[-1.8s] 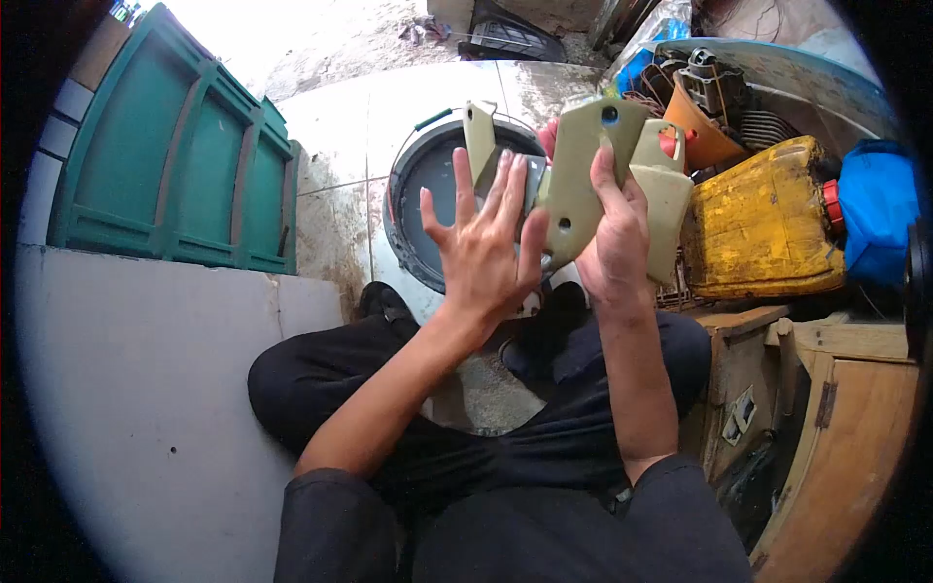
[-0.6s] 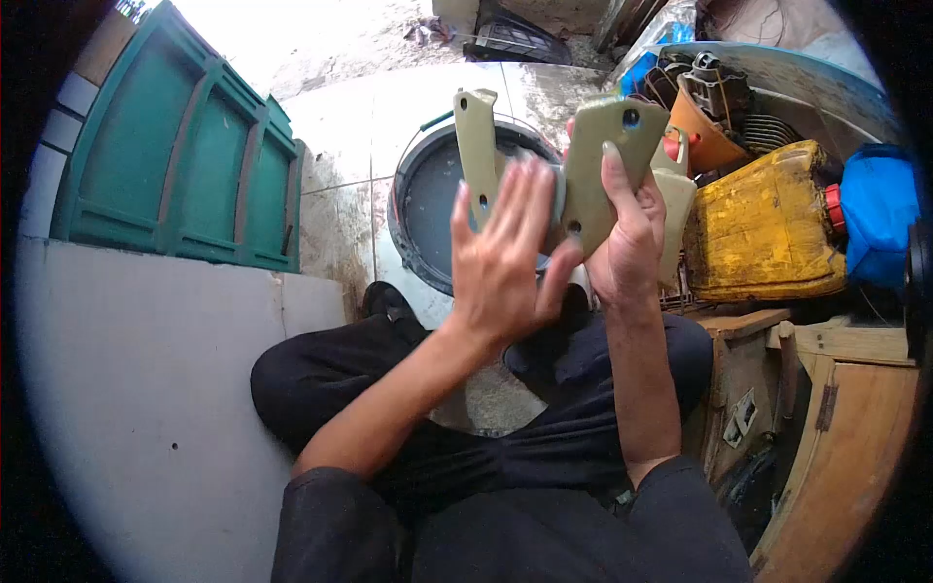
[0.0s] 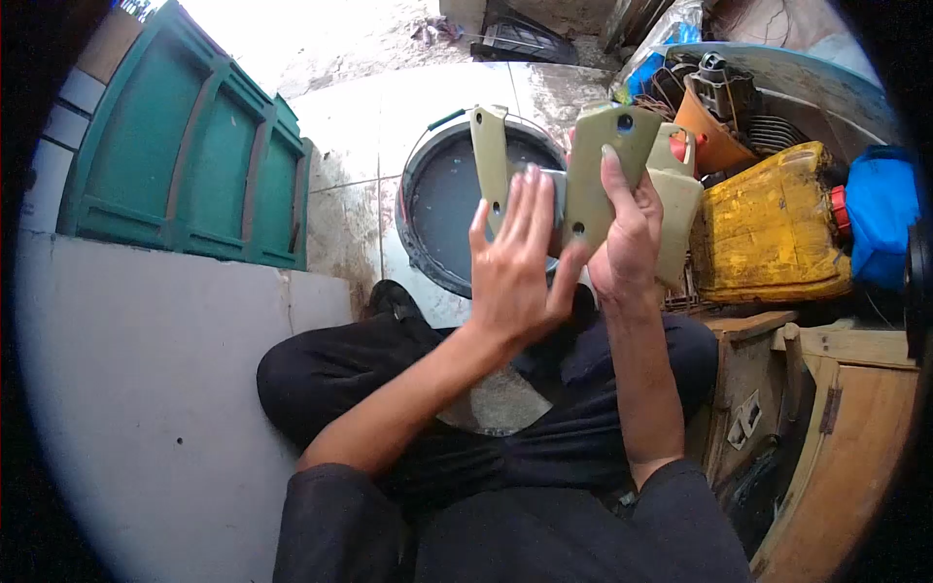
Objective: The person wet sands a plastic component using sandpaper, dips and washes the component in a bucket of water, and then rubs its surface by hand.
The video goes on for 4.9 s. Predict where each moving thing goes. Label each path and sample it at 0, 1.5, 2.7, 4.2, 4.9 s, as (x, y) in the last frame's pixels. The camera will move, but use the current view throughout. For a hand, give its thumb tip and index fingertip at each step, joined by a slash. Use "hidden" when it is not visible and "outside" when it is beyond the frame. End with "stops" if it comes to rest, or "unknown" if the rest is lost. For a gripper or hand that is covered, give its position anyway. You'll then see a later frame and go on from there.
olive-green U-shaped plastic component: (571, 201) (546, 208) (568, 203) (568, 187) (564, 185)
small grey sandpaper piece: (542, 197) (514, 194) (543, 187) (540, 200) (545, 208)
left hand: (582, 246)/(535, 177) (576, 225)/(508, 170) (600, 269)/(557, 188) (583, 252)/(538, 174) (587, 257)/(560, 188)
right hand: (610, 156)/(592, 130) (577, 152)/(556, 135) (629, 145)/(599, 128) (639, 146)/(614, 126) (632, 147)/(618, 128)

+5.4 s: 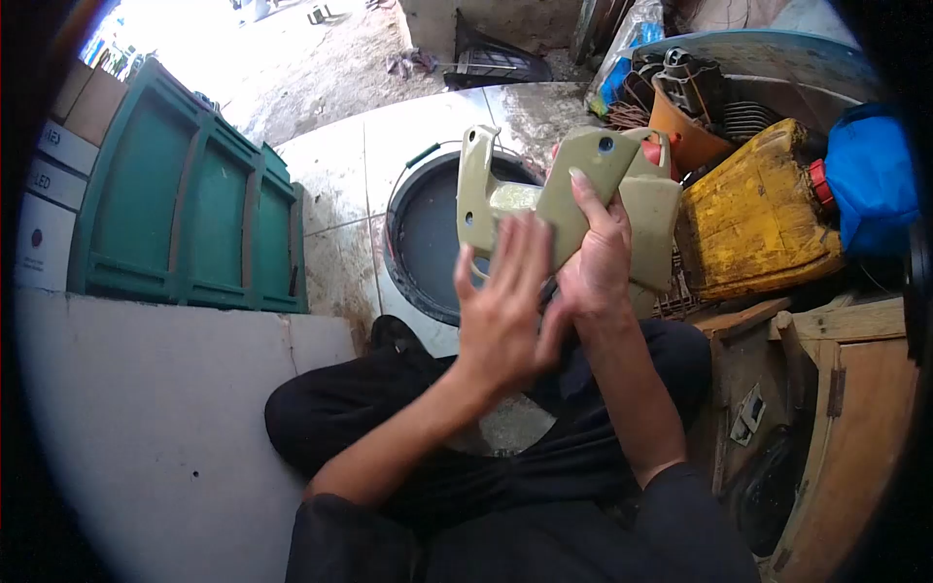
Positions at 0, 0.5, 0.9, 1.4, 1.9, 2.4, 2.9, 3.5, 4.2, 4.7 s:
olive-green U-shaped plastic component: (539, 216) (537, 212) (540, 207) (546, 200) (542, 204) (533, 203) (523, 217) (505, 245) (520, 266) (519, 271)
small grey sandpaper piece: (522, 245) (504, 235) (505, 223) (529, 249) (540, 256) (519, 235) (527, 219) (480, 207) (458, 204) (488, 210)
left hand: (564, 284)/(523, 219) (558, 285)/(514, 212) (551, 275)/(517, 202) (560, 288)/(534, 212) (582, 314)/(562, 230) (514, 270)/(551, 215) (563, 306)/(528, 189) (532, 302)/(516, 175) (511, 251)/(463, 156) (538, 282)/(511, 180)
right hand: (584, 171)/(578, 148) (602, 165)/(587, 143) (603, 174)/(584, 156) (622, 164)/(599, 145) (620, 167)/(597, 149) (607, 151)/(554, 144) (587, 175)/(490, 177) (542, 160)/(465, 178) (554, 241)/(501, 247) (558, 282)/(524, 278)

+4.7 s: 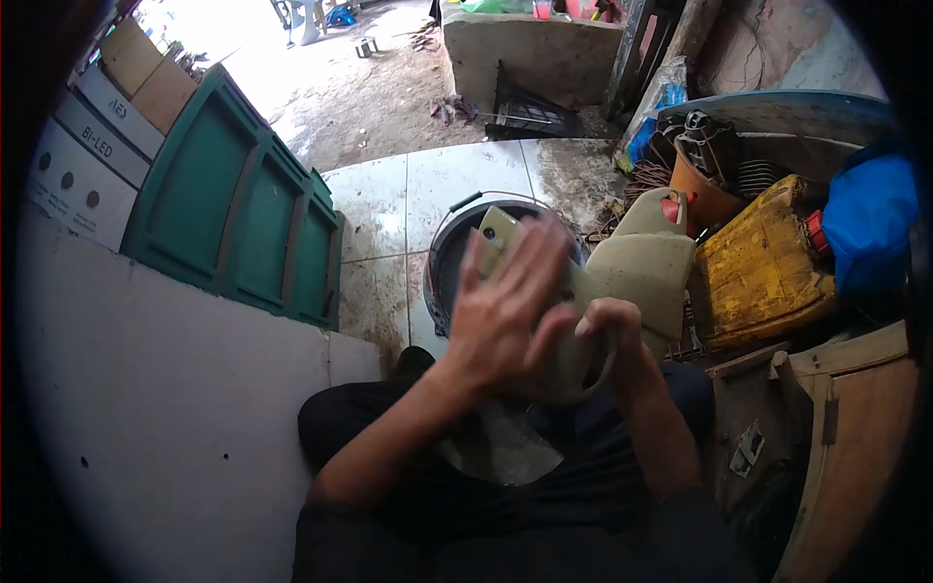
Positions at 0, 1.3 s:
olive-green U-shaped plastic component: (551, 309) (527, 280)
small grey sandpaper piece: (534, 255) (508, 240)
left hand: (569, 315)/(552, 232) (561, 286)/(500, 206)
right hand: (583, 319)/(554, 315) (526, 327)/(518, 268)

